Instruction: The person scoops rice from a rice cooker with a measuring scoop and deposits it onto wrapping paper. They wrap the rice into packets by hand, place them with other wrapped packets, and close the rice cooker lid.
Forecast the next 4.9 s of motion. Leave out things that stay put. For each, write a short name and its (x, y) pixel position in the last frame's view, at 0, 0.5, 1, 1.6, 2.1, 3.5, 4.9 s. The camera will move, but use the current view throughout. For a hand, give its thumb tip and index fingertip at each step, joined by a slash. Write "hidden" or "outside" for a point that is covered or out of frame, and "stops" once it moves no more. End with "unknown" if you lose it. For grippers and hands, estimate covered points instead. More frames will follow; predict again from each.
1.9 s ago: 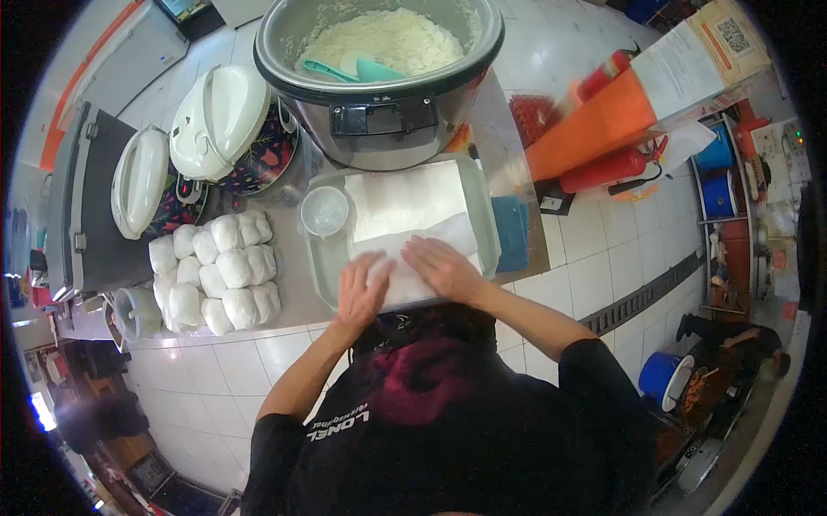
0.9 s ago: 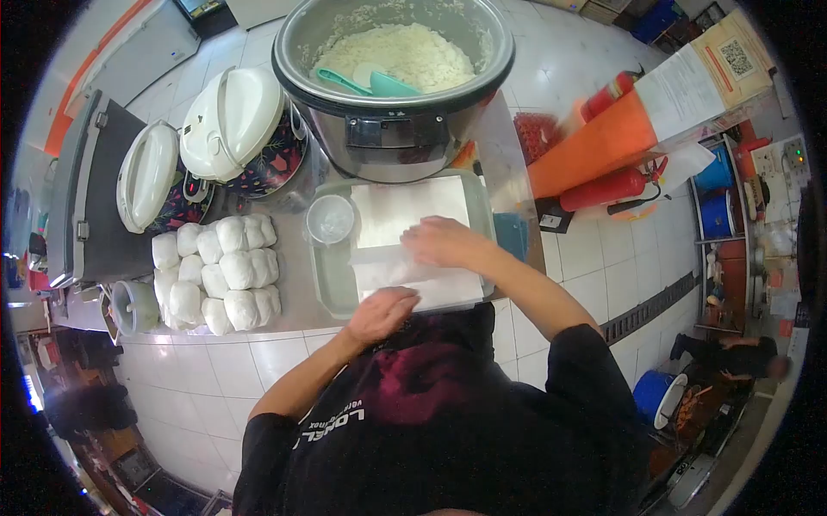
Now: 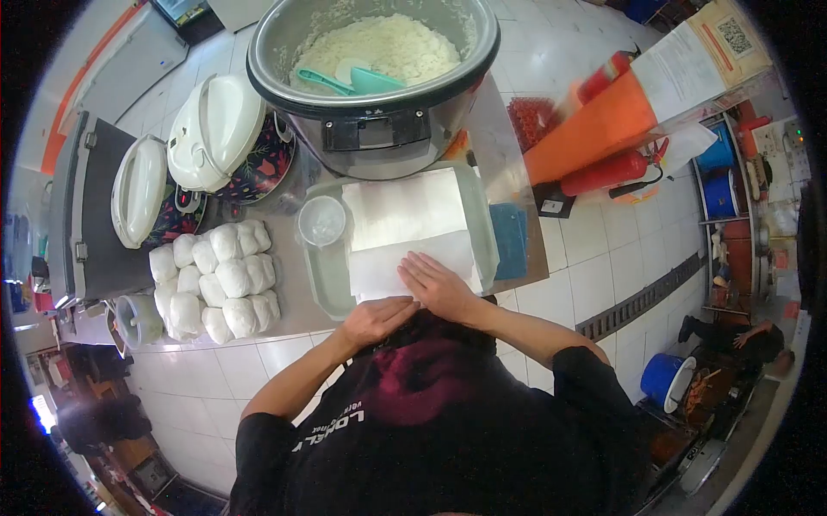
white paper rice wrapper (packet): (411, 268) (412, 270) (411, 272) (409, 272) (410, 265) (408, 260) (376, 284)
left hand: (402, 314)/(414, 302) (385, 295)/(396, 280) (385, 294)/(397, 281) (386, 296)/(394, 280) (376, 291)/(383, 279) (385, 267)/(387, 263) (397, 284)/(382, 272)
right hand: (416, 291)/(405, 268) (462, 235)/(474, 225) (470, 226)/(482, 217) (434, 286)/(426, 272) (448, 277)/(440, 265) (435, 254)/(434, 252) (398, 299)/(396, 281)

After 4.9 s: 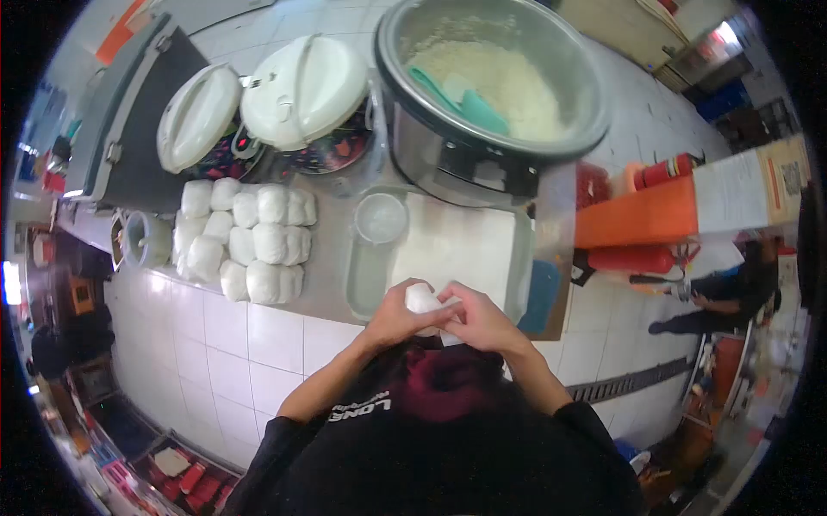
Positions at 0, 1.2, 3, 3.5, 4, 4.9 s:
white paper rice wrapper (packet): (424, 303) (200, 214) hidden hidden hidden hidden
teal rice scoop and white paddle: (464, 103) (464, 103) (464, 103) (464, 103) (467, 111) (759, 231)
left hand: (445, 311)/(430, 293) (236, 334)/(238, 327) unknown
right hand: (441, 325)/(444, 307) (195, 207)/(204, 196) unknown

